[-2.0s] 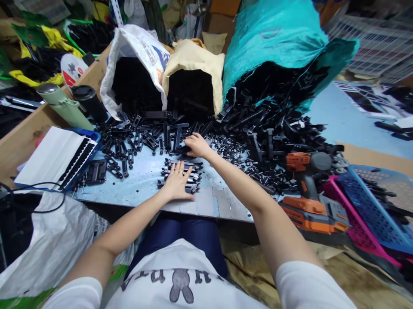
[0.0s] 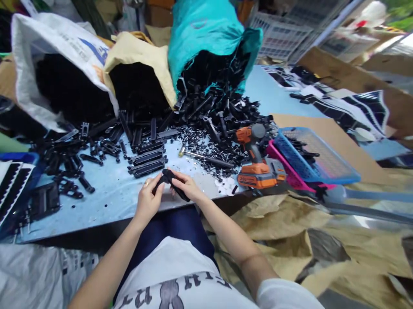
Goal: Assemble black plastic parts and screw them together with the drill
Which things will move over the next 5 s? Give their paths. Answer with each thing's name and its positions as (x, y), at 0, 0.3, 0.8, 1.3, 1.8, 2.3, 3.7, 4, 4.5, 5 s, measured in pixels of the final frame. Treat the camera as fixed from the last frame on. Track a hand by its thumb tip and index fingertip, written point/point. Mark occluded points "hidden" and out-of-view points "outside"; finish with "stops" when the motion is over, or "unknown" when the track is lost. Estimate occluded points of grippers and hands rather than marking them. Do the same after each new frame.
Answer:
black plastic channel piece: (177, 185) (176, 187) (170, 191) (161, 181) (158, 181) (160, 194) (156, 191) (156, 192) (156, 191) (167, 188)
short black plastic link: (157, 185) (145, 179) (157, 184) (155, 185) (154, 182) (151, 204) hidden hidden hidden (161, 199)
long black plastic arm: hidden hidden hidden hidden hidden hidden (181, 199) (181, 197) (179, 190) (190, 192)
left hand: (162, 184)/(162, 173) (148, 181)/(147, 172) (159, 185)/(160, 176) (161, 187)/(162, 176) (154, 184)/(155, 174) (146, 193)/(140, 187) (167, 193)/(171, 184) (178, 206)/(172, 187) (178, 199)/(172, 185) (177, 142)/(177, 143)
right hand: (172, 181)/(166, 169) (181, 199)/(168, 202) (171, 178)/(165, 172) (167, 187)/(162, 174) (161, 188)/(159, 172) (201, 136)/(204, 127) (186, 201)/(188, 195) (181, 202)/(186, 197) (182, 194)/(186, 188) (200, 166)/(198, 165)

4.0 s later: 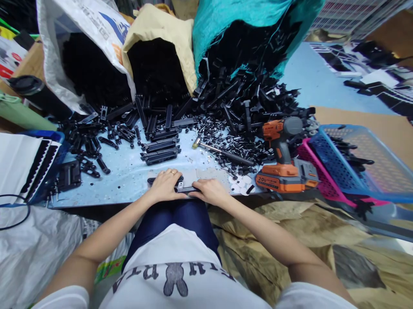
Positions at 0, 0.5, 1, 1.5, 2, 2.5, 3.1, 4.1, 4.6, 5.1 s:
black plastic channel piece: (166, 181) (166, 180) (178, 178) (178, 178) (176, 178) (177, 179) (176, 179) (181, 180) (191, 234) (157, 166)
long black plastic arm: (191, 190) (190, 183) (201, 186) (201, 186) (201, 186) (201, 186) (201, 186) (195, 184) hidden hidden
left hand: (187, 197)/(182, 178) (187, 190)/(183, 176) (192, 131)/(192, 133) (156, 165)/(160, 164) (153, 178)/(159, 180) (160, 180)/(164, 176) (162, 183)/(167, 174) (189, 188)/(186, 174) (181, 194)/(184, 188) (164, 169)/(165, 156)
right hand: (191, 194)/(197, 189) (192, 186)/(198, 181) (215, 160)/(213, 158) (221, 135)/(219, 130) (210, 133)/(208, 132) (187, 133)/(184, 131) (194, 176)/(191, 176) (196, 188)/(193, 178) (190, 205)/(174, 195) (164, 116)/(173, 105)

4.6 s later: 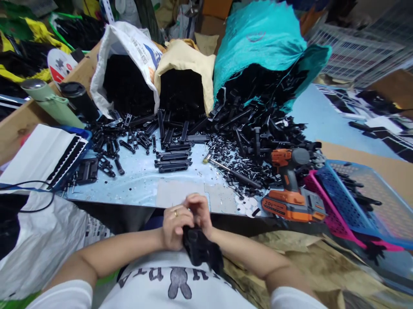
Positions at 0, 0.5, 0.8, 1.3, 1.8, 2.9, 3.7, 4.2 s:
black plastic channel piece: (200, 245) (168, 175) stops
black plastic channel piece: hidden (186, 127) (192, 132) (200, 198) (196, 195) (189, 186) (173, 192) (172, 194)
short black plastic link: hidden hidden hidden (142, 183) (182, 185) (184, 183) hidden hidden
long black plastic arm: hidden hidden hidden hidden hidden hidden (231, 138) (198, 203)
left hand: (192, 204)/(194, 199) (176, 178)/(178, 165) (123, 145)/(125, 143) (137, 188)/(146, 183) (184, 188)/(183, 193) (183, 190)/(186, 177) (181, 195)/(185, 188) (192, 208)/(190, 192)
right hand: (206, 214)/(190, 202) (181, 130)/(191, 121) (190, 129)/(190, 126) (203, 191)/(195, 180) (196, 185)/(191, 177) (187, 197)/(189, 178) (231, 147)/(233, 141) (199, 208)/(202, 203)

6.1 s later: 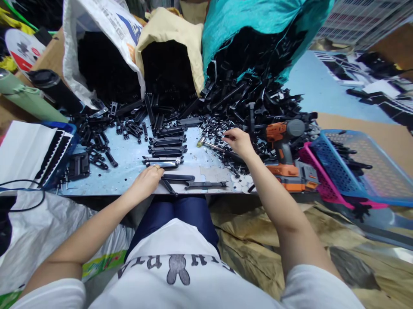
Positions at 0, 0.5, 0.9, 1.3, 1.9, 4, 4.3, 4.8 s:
orange cordless drill: (286, 154) (286, 154) (286, 154) (286, 154) (286, 154) (211, 117) (168, 106) (166, 112)
left hand: (160, 174)/(163, 176) (162, 180)/(168, 175) (191, 189)/(189, 175) (192, 187)/(187, 177) (189, 186)/(186, 176) (190, 150)/(178, 137) unknown
right hand: (223, 139)/(222, 135) (197, 177)/(195, 179) (195, 184)/(191, 175) (197, 187)/(193, 175) (198, 186)/(197, 176) (190, 125)/(191, 123) (163, 120)/(168, 117) (163, 126)/(167, 124)

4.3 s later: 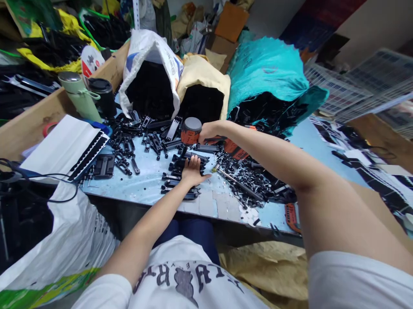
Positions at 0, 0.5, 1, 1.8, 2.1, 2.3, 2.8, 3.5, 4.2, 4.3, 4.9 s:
orange cordless drill: (212, 137) (210, 142) (205, 139) (201, 154) (197, 162) (194, 165) (196, 179) (247, 147) (242, 156) (242, 161) (246, 180)
right hand: (201, 146)/(205, 144) (200, 151)/(204, 150) (197, 150)/(201, 150) (193, 164)/(194, 162) (189, 174)/(189, 168) (185, 177)/(185, 171) (187, 190)/(186, 184) (229, 153)/(230, 155) (226, 166)/(225, 165) (226, 168)/(225, 166) (224, 186)/(224, 179)

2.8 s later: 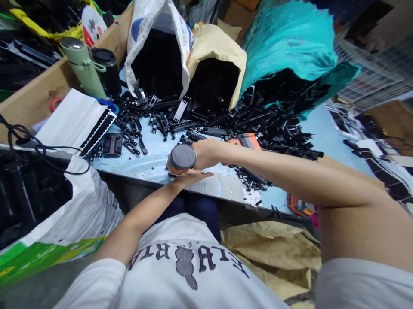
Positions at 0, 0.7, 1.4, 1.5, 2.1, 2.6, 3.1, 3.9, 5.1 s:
orange cordless drill: (210, 154) (256, 130) (248, 139) (248, 142) (251, 156) (250, 166) (276, 190) (305, 182) (300, 181)
bunch of black plastic assemblies: (187, 159) (187, 159) (187, 159) (187, 159) (187, 159) (187, 159) (187, 159) (187, 159) (193, 166)
left hand: (213, 175)/(205, 161) (206, 150)/(204, 139) (205, 149)/(205, 140) (206, 155)/(204, 145) (202, 184)/(201, 161) (199, 183)/(201, 165) (201, 181)/(201, 161) (183, 173)/(178, 168) (190, 171)/(182, 167)
right hand: (198, 167)/(196, 162) (241, 133)/(241, 136) (236, 146)/(236, 146) (236, 149)/(235, 147) (235, 165)/(234, 159) (232, 175)/(230, 169) (262, 187)/(258, 176) (299, 169)/(305, 171) (197, 167)/(192, 157)

